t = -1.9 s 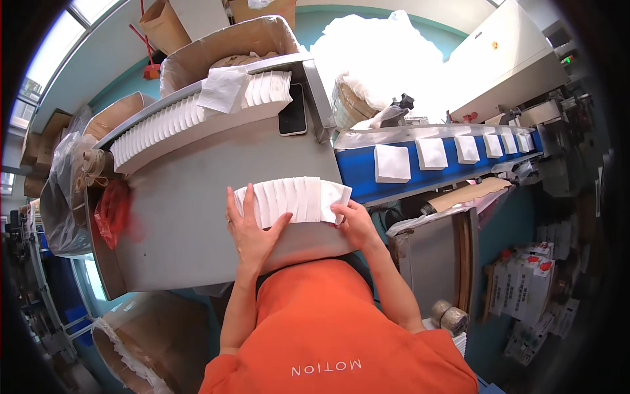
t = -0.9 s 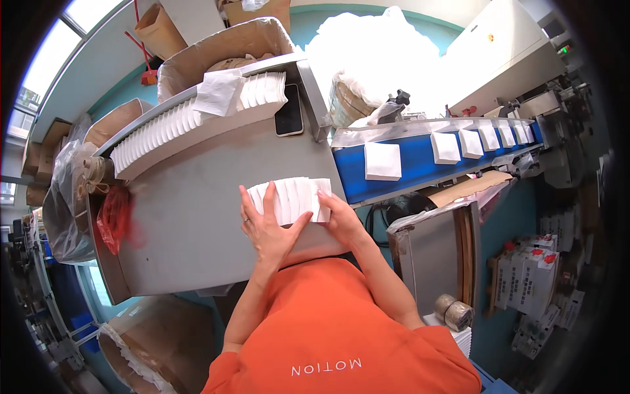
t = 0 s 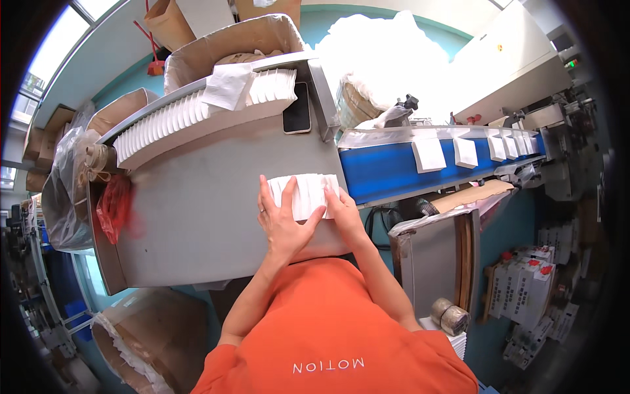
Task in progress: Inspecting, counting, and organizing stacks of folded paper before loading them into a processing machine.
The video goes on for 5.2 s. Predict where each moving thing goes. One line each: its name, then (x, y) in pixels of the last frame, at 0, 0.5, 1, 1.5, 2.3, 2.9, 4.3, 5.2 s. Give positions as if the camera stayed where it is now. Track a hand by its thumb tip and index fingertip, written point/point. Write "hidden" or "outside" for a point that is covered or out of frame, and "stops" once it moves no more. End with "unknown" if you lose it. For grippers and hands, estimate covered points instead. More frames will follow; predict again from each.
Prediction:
short row of folded white paper: (303, 196) (305, 196) (314, 198) (306, 199) (308, 199) (312, 198) (369, 174) (453, 249)
left hand: (319, 212)/(293, 179) (319, 210)/(303, 183) (318, 211)/(306, 183) (319, 212)/(301, 180) (322, 211)/(284, 178) (320, 210)/(291, 182) (355, 177)/(367, 159) (415, 342)/(437, 334)
right hand: (326, 189)/(321, 190) (323, 190)/(321, 190) (326, 191)/(325, 190) (331, 199)/(323, 198) (327, 193)/(319, 192) (328, 197)/(321, 198) (389, 307)/(389, 305) (417, 367)/(425, 371)

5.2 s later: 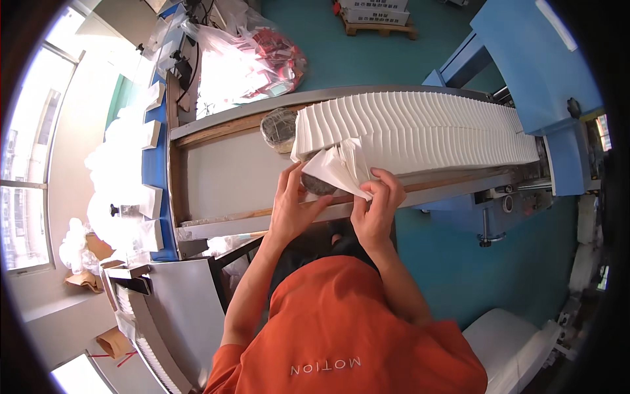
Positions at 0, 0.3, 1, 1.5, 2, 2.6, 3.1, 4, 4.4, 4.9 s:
loose bundle of folded white paper: (343, 167) (240, 210) (184, 304) (185, 311) (175, 324) (170, 316) (172, 295) (179, 305) (179, 309) (172, 324)
small folded white paper piece: hidden hidden hidden (199, 369) (203, 387) stops
left hand: (315, 197)/(303, 165) (196, 223)/(199, 208) (182, 313)/(185, 309) (187, 364)/(194, 365) (178, 327)/(176, 318) (174, 338)/(165, 314) (179, 308)/(180, 303) (188, 305)/(173, 314) (184, 308)/(177, 314) (176, 330)/(173, 326)
right hand: (360, 191)/(363, 184) (273, 219)/(278, 213) (192, 302)/(170, 293) (184, 306)/(167, 300) (178, 311)/(165, 319) (165, 301)/(160, 304) (160, 285)/(159, 280) (183, 303)/(167, 300) (128, 313)/(122, 305) (123, 310)/(121, 309)

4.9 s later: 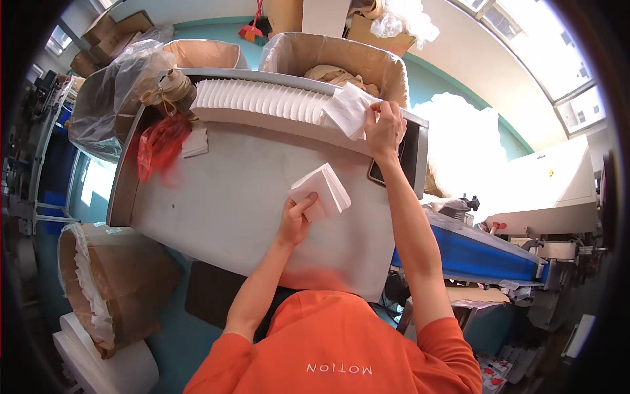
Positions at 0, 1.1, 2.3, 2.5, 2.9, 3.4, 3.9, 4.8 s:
loose bundle of folded white paper: (321, 192) (317, 191) (324, 176) (332, 186) (352, 247) (364, 246) (425, 215) (490, 326)
tape-wrapped cylindrical weight: (421, 373) (421, 373) (421, 373) (421, 373) (421, 373) (421, 373) (421, 373) (400, 359)
thin bunch of folded white paper: hidden hidden (337, 108) (333, 160) hidden hidden hidden hidden
left hand: (312, 197)/(316, 186) (307, 189)/(313, 180) (316, 182)/(317, 168) (328, 193)/(330, 179) (345, 251)/(344, 209) (355, 241)/(355, 231) (427, 212)/(418, 203) (398, 367)/(417, 347)
right hand: (369, 110)/(373, 109) (371, 108)/(377, 103) (363, 116)/(356, 112) (359, 162)/(353, 154) (344, 250)/(358, 235) (372, 246)/(373, 237) (396, 366)/(398, 368) outside

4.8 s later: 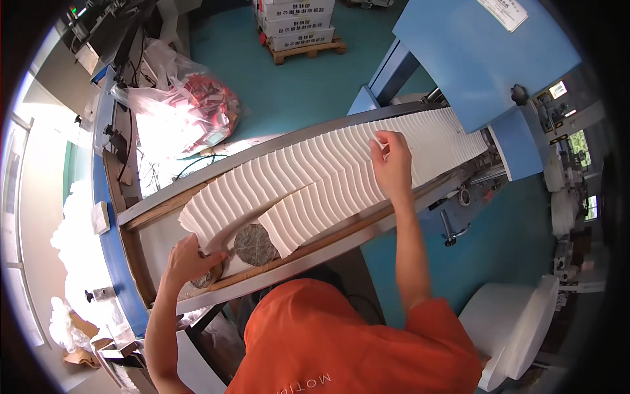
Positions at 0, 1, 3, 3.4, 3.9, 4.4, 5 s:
long row of folded white paper: (285, 172) (274, 177) outside outside outside outside (202, 383)
small stack of folded white paper: hidden hidden (148, 389) (61, 352) stops
small stack of folded white paper: hidden hidden hidden hidden hidden (155, 349) (83, 290)
left hand: (220, 254)/(192, 244) (180, 209)/(183, 197) outside outside outside outside outside
right hand: (369, 147)/(375, 139) (355, 126)/(361, 121) (167, 345)/(170, 339) (156, 344)/(164, 343) (157, 349)/(168, 347) (162, 336)/(169, 333) (158, 339)/(164, 331)

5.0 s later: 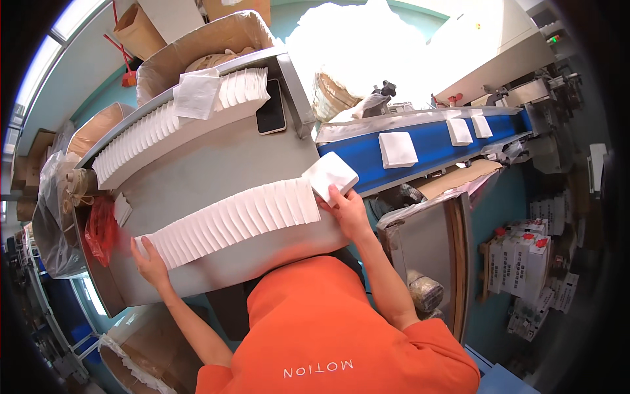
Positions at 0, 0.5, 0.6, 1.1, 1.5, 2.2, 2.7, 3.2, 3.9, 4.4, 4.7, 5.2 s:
long row of folded white paper: (236, 219) (237, 218) (237, 217) (241, 217) (232, 221) (241, 217) (243, 214) (238, 214) (240, 208) (247, 206) stops
small stack of folded white paper: (331, 176) (396, 149) (396, 149) (396, 149) (396, 149) hidden hidden hidden hidden hidden hidden hidden
small stack of folded white paper: hidden (332, 179) (346, 158) (346, 158) (346, 158) (346, 158) hidden hidden hidden hidden hidden hidden
small stack of folded white paper: hidden hidden hidden (336, 164) (376, 151) (376, 151) (376, 151) hidden hidden hidden hidden hidden
small stack of folded white paper: hidden hidden hidden hidden (310, 206) (424, 140) (424, 140) (424, 140) hidden hidden hidden hidden
small stack of folded white paper: hidden hidden hidden hidden hidden hidden (334, 164) (386, 148) (386, 148) hidden hidden hidden
small stack of folded white paper: hidden hidden hidden hidden hidden hidden hidden (325, 177) (389, 147) (389, 147) hidden hidden
left hand: (143, 239)/(131, 237) (148, 238)/(136, 237) (150, 237)/(137, 236) (155, 238)/(141, 236) (158, 238)/(143, 238) (160, 234)/(148, 232) (157, 234)/(166, 228) (165, 232)/(160, 229) (182, 221)/(166, 216) (186, 219)/(170, 212) (186, 218)/(169, 213) (194, 216)/(175, 213)
right hand: (324, 190)/(322, 188) (322, 192)/(319, 190) (314, 187)/(317, 185) (329, 181)/(324, 182) (321, 197)/(316, 197) (321, 183)/(319, 183) (331, 181)/(327, 181) (327, 188)/(322, 189) (303, 188)/(306, 185) (301, 189)/(307, 184) (312, 203)/(306, 202) (306, 192)/(298, 193)

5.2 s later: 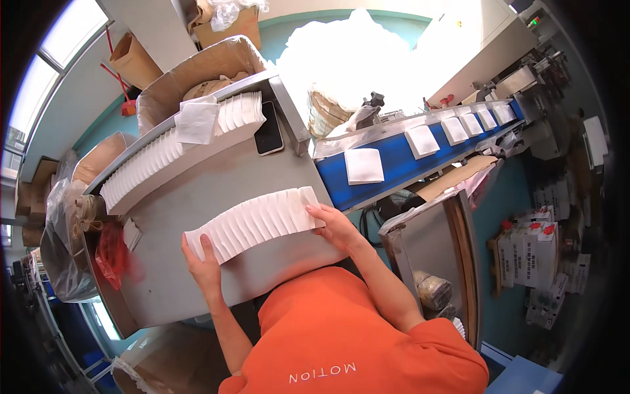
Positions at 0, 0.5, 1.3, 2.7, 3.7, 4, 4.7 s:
long row of folded white paper: (254, 221) (258, 220) (256, 221) (265, 215) (271, 216) (266, 219) (275, 215)
small stack of folded white paper: hidden hidden hidden hidden hidden (323, 197) (385, 156)
left hand: (203, 235)/(185, 233) (219, 233)/(191, 228) (223, 232)/(189, 224) (257, 229)/(213, 211) (277, 229)/(232, 207) (270, 228)/(224, 209) (284, 226)/(241, 202)
right hand: (310, 207)/(302, 209) (307, 200)/(303, 202) (309, 216)/(304, 222) (303, 200)/(305, 200) (301, 204)/(307, 201) (324, 204)/(320, 203) (304, 199)/(308, 201)

